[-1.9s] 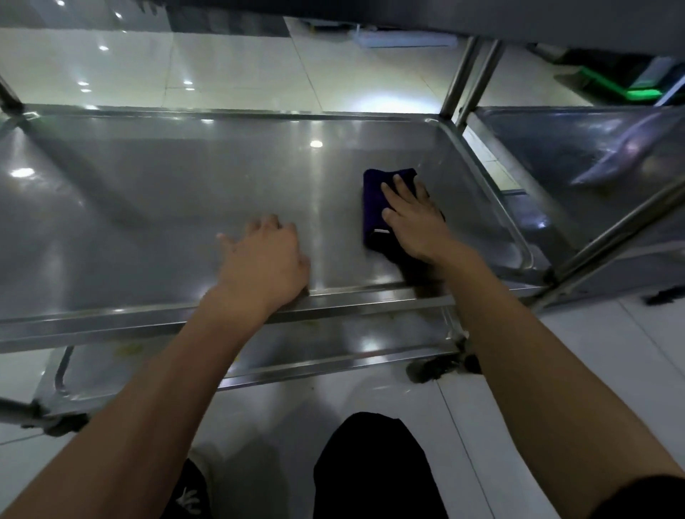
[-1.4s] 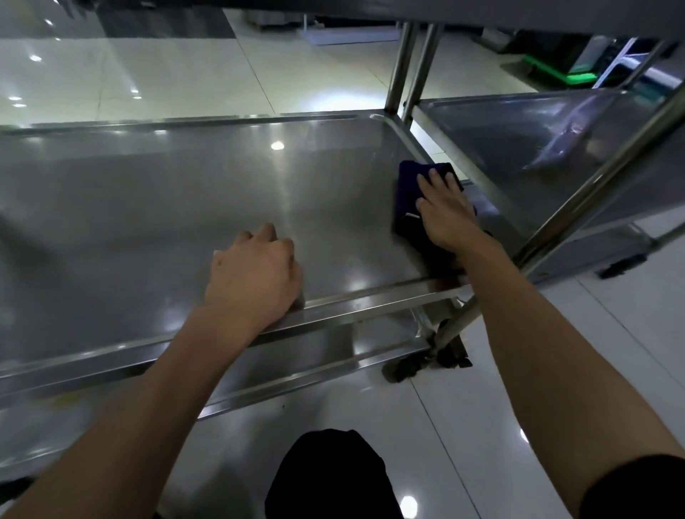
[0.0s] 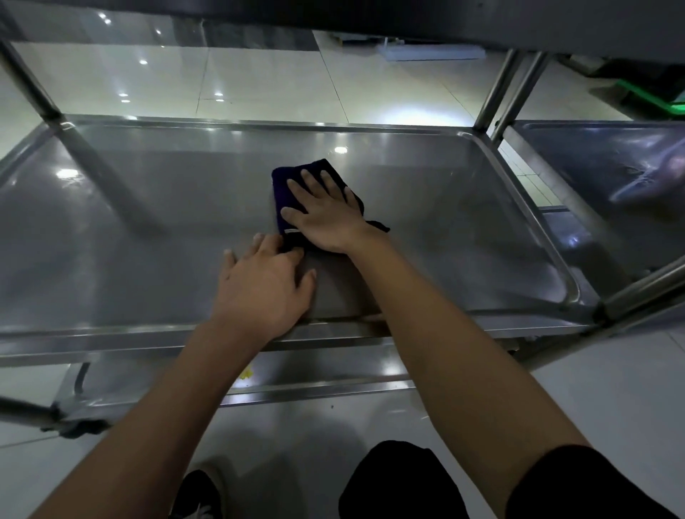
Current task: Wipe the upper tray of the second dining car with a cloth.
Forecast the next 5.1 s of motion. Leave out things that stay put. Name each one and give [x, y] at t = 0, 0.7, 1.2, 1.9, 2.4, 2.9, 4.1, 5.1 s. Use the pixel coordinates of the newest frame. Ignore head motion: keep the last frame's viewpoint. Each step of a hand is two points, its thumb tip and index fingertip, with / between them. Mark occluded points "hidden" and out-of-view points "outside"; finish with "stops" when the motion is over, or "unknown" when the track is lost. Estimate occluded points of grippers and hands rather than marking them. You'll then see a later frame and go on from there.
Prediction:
dark purple cloth: [310, 198] [468, 213] [529, 230] [491, 290] [400, 282] [520, 257] [364, 273] [304, 322]
left hand: [312, 270]/[298, 258] [396, 265]/[375, 264] [420, 278]/[381, 276] [407, 279]/[384, 273] [339, 275]/[347, 263] [347, 267]/[350, 262] [282, 313]/[278, 304] [203, 352]/[220, 326]
right hand: [286, 210]/[292, 179] [454, 211]/[459, 188] [517, 229]/[523, 205] [470, 293]/[476, 257] [380, 290]/[383, 250] [502, 262]/[508, 234] [340, 284]/[343, 245] [284, 361]/[299, 310]

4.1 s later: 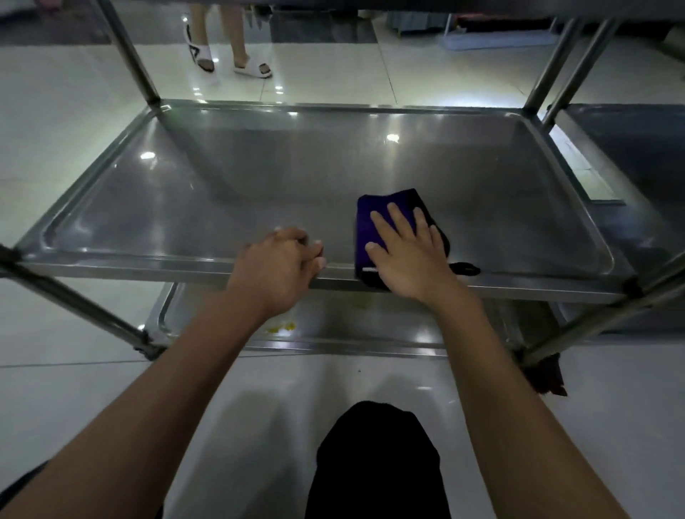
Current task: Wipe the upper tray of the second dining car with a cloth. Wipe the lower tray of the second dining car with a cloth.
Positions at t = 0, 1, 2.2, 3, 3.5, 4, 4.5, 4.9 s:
dark purple cloth: [394, 233] [337, 264] [288, 318] [290, 326] [252, 319] [191, 305] [213, 304] [283, 308]
left hand: [320, 257]/[318, 252] [258, 277]/[271, 261] [210, 344]/[216, 325] [181, 352]/[183, 338] [177, 354]/[179, 337] [169, 354]/[168, 342] [178, 361]/[172, 342] [248, 340]/[247, 335]
right hand: [371, 240]/[378, 209] [319, 294]/[334, 255] [281, 321]/[291, 301] [287, 332]/[295, 315] [241, 331]/[246, 309] [181, 319]/[176, 298] [205, 316]/[204, 295] [278, 321]/[278, 300]

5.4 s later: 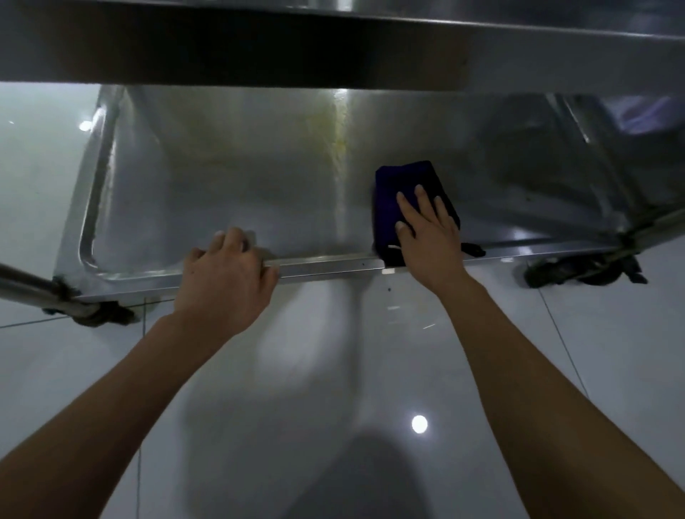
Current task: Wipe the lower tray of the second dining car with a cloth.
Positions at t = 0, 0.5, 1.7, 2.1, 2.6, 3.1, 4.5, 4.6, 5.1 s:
dark purple cloth: [413, 209] [388, 208] [169, 172] [208, 168] [386, 168] [437, 176] [101, 141] [108, 142] [268, 143]
left hand: [273, 267]/[260, 263] [186, 240]/[192, 232] [143, 261]/[153, 246] [164, 256]/[163, 253] [313, 229]/[303, 226] [311, 239]/[304, 224] [136, 245]/[129, 203] [138, 246]/[131, 202] [173, 243]/[155, 222]
right hand: [402, 221]/[401, 191] [355, 213]/[362, 175] [146, 186]/[134, 156] [191, 180]/[184, 152] [374, 174]/[372, 148] [417, 177]/[422, 151] [77, 158]/[65, 130] [86, 158]/[74, 129] [247, 150]/[245, 126]

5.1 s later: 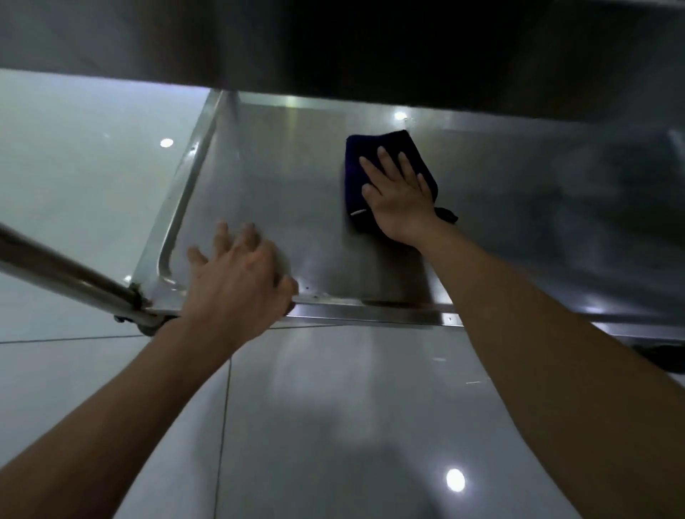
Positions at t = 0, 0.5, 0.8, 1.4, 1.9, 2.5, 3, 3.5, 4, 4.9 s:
dark purple cloth: [387, 178] [533, 261] [541, 274] [537, 283] [578, 293] [549, 307] [613, 315] outside outside [531, 249]
left hand: [293, 278]/[273, 253] [438, 302]/[405, 281] [458, 312]/[443, 297] [497, 323]/[480, 314] [503, 323]/[479, 309] [484, 338]/[464, 313] [524, 341]/[498, 338] [586, 374]/[581, 371] [601, 364]/[572, 345] [495, 312]/[476, 282]
right hand: [367, 184]/[364, 158] [517, 281]/[509, 242] [524, 293]/[514, 253] [523, 306]/[518, 260] [571, 320]/[554, 272] [528, 326]/[522, 280] [604, 337]/[590, 291] outside [664, 329]/[669, 284] [506, 267]/[506, 227]

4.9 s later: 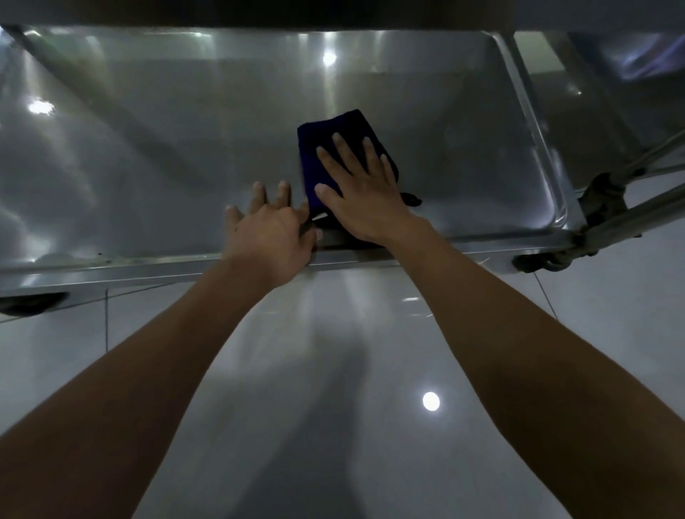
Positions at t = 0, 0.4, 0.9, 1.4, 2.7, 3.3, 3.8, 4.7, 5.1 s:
dark purple cloth: [345, 165] [475, 175] [537, 169] [483, 158] [525, 143] [530, 227] [489, 221] [463, 230] [554, 278]
left hand: [315, 229]/[305, 206] [365, 206]/[351, 206] [410, 223]/[400, 219] [344, 209]/[340, 188] [420, 258]/[419, 237] [432, 255]/[425, 235] [436, 243]/[429, 224] [404, 258]/[413, 231] [462, 284]/[465, 248]
right hand: [320, 185]/[323, 147] [451, 181]/[460, 147] [516, 172]/[524, 141] [457, 162]/[467, 130] [504, 151]/[514, 123] [504, 239]/[515, 207] [450, 252]/[471, 205] [446, 274]/[453, 234] [535, 310]/[556, 263]

